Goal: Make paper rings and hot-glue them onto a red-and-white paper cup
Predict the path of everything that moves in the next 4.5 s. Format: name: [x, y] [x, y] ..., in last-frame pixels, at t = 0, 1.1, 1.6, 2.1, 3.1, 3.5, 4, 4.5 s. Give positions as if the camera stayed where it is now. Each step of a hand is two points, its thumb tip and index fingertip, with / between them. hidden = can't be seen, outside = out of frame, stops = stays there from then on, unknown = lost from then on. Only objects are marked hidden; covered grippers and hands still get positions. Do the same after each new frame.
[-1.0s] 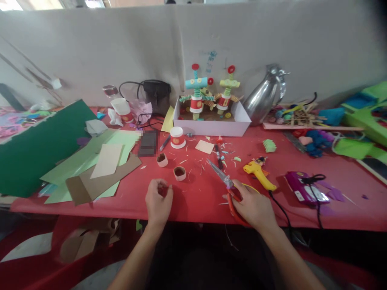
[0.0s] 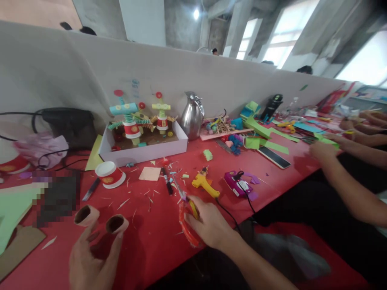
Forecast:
red-and-yellow scissors: [186, 203] [200, 154] [193, 160] stops
tan paper ring: [117, 225] [117, 225] [117, 225] [116, 231] [142, 169] stops
tan paper ring: [86, 217] [86, 217] [86, 217] [85, 221] [117, 217] [130, 219] stops
red-and-white paper cup: [110, 175] [110, 175] [110, 175] [110, 175] [110, 175] [110, 175] [106, 178] [107, 200]
right hand: [187, 214]/[186, 198] [188, 152]/[191, 150] [183, 153]/[186, 150] [113, 253]/[114, 208] [156, 194]/[156, 187] [203, 199]/[202, 187] [205, 192]/[206, 183] [201, 196]/[206, 193]

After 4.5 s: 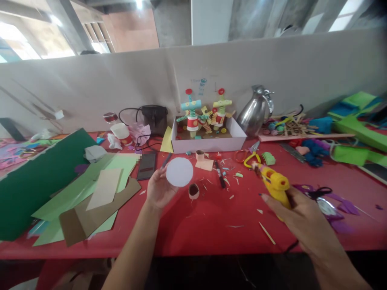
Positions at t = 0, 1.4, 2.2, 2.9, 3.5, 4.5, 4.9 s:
red-and-white paper cup: [178, 172] [184, 177] [185, 177] [183, 176] [184, 177] [183, 177] [188, 179]
yellow hot glue gun: [274, 184] [223, 187] [218, 187] [220, 187] [220, 183] [227, 187] [260, 187]
left hand: [166, 168]/[172, 164] [174, 166]/[180, 166] [174, 166]/[180, 166] [173, 165]/[178, 166] [175, 165]/[179, 167] [174, 166]/[178, 165] [192, 178]/[188, 163]
right hand: [265, 194]/[268, 194] [223, 198]/[227, 215] [219, 201]/[226, 216] [220, 200]/[230, 215] [218, 198]/[228, 212] [225, 196]/[228, 205] [254, 192]/[261, 194]

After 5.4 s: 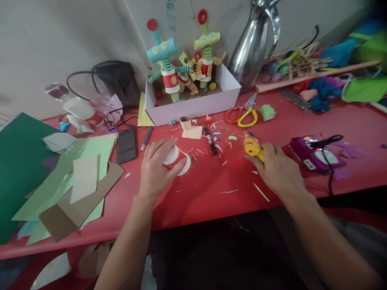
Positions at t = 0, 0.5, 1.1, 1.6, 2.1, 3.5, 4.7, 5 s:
tan paper ring: [177, 169] [177, 169] [164, 171] [162, 152] [160, 151] [173, 144] [165, 151] [168, 152]
red-and-white paper cup: [177, 159] [160, 152] [144, 153] [151, 153] [154, 153] [157, 153] [154, 154] [148, 153]
left hand: [184, 160]/[180, 141] [143, 140]/[148, 136] [119, 146]/[129, 144] [125, 144]/[137, 142] [138, 145]/[143, 143] [140, 146]/[146, 142] [139, 147]/[143, 144] [140, 145]/[135, 138]
right hand: [249, 154]/[260, 151] [248, 157]/[256, 143] [165, 175]/[166, 165] [160, 162]/[163, 148] [166, 156]/[162, 147] [170, 154]/[176, 138] [173, 152]/[164, 139] [170, 154]/[166, 142]

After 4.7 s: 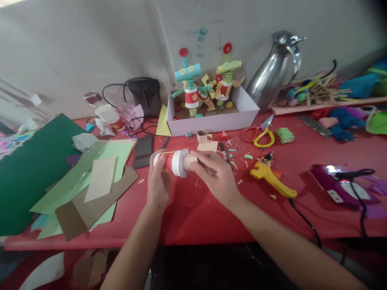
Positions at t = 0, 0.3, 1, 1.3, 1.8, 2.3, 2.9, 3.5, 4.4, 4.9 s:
tan paper ring: [190, 162] [190, 163] hidden hidden hidden hidden [183, 164] [200, 175] stops
red-and-white paper cup: [172, 162] [167, 161] [168, 159] [169, 159] [172, 161] [170, 159] [166, 151] [160, 143] [180, 159] [184, 159]
yellow hot glue gun: [270, 177] [270, 177] [270, 177] [270, 177] [270, 177] [270, 177] [270, 177] [270, 177] [230, 173] [228, 170]
left hand: [163, 155]/[166, 152] [164, 153]/[160, 145] [177, 162]/[165, 145] [164, 163]/[147, 144] [142, 176]/[135, 164] [172, 173]/[147, 147] [159, 150]/[159, 152] [146, 142]/[148, 139] [165, 150]/[174, 150] [169, 150]/[179, 152]
right hand: [195, 164]/[190, 151] [191, 165]/[187, 153] [198, 168]/[192, 160] [200, 167]/[193, 160] [200, 169]/[193, 163] [198, 171]/[191, 165] [185, 176]/[190, 156] [228, 180]/[230, 162] [232, 186]/[215, 189] [231, 181]/[217, 191]

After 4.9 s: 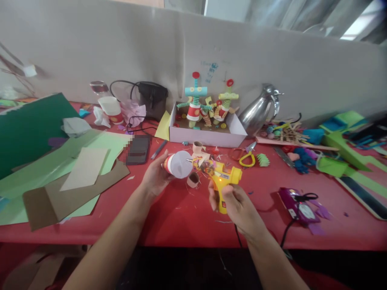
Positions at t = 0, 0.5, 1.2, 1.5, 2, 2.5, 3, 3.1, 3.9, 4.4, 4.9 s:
yellow hot glue gun: [221, 176] [218, 178] [216, 175] [216, 175] [212, 182] [209, 174] [209, 173] [209, 175] [212, 178] [210, 179] [209, 180]
right hand: [225, 183]/[209, 193] [218, 185]/[208, 196] [216, 183]/[213, 206] [213, 184]/[214, 207] [209, 192]/[213, 215] [206, 184]/[210, 209] [206, 184]/[210, 209] [205, 186]/[210, 211] [211, 188]/[210, 208] [209, 188]/[209, 208] [208, 190]/[213, 215]

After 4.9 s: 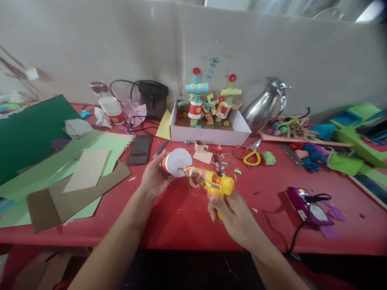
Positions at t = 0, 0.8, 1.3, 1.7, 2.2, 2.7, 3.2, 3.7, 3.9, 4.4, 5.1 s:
tan paper ring: [194, 182] [194, 182] [194, 182] [194, 182] [194, 182] [194, 182] [194, 182] [194, 182] [194, 182] [194, 182] [202, 174]
yellow hot glue gun: [212, 181] [219, 177] [218, 172] [217, 173] [217, 178] [217, 180] [214, 173] [208, 180] [213, 179] [248, 172] [253, 182]
left hand: [167, 152]/[174, 153] [167, 151]/[175, 152] [168, 153]/[177, 153] [168, 152]/[178, 153] [167, 151]/[176, 153] [167, 152]/[175, 153] [167, 151]/[176, 153] [166, 151]/[174, 153] [166, 151]/[175, 153] [165, 149]/[172, 149] [160, 150]/[163, 151]
right hand: [210, 192]/[216, 218] [214, 187]/[221, 216] [213, 182]/[215, 204] [212, 182]/[216, 204] [212, 188]/[219, 211] [211, 192]/[219, 214] [207, 181]/[213, 204] [203, 190]/[213, 214] [206, 188]/[217, 213] [240, 178]/[247, 178] [192, 179]/[198, 171]

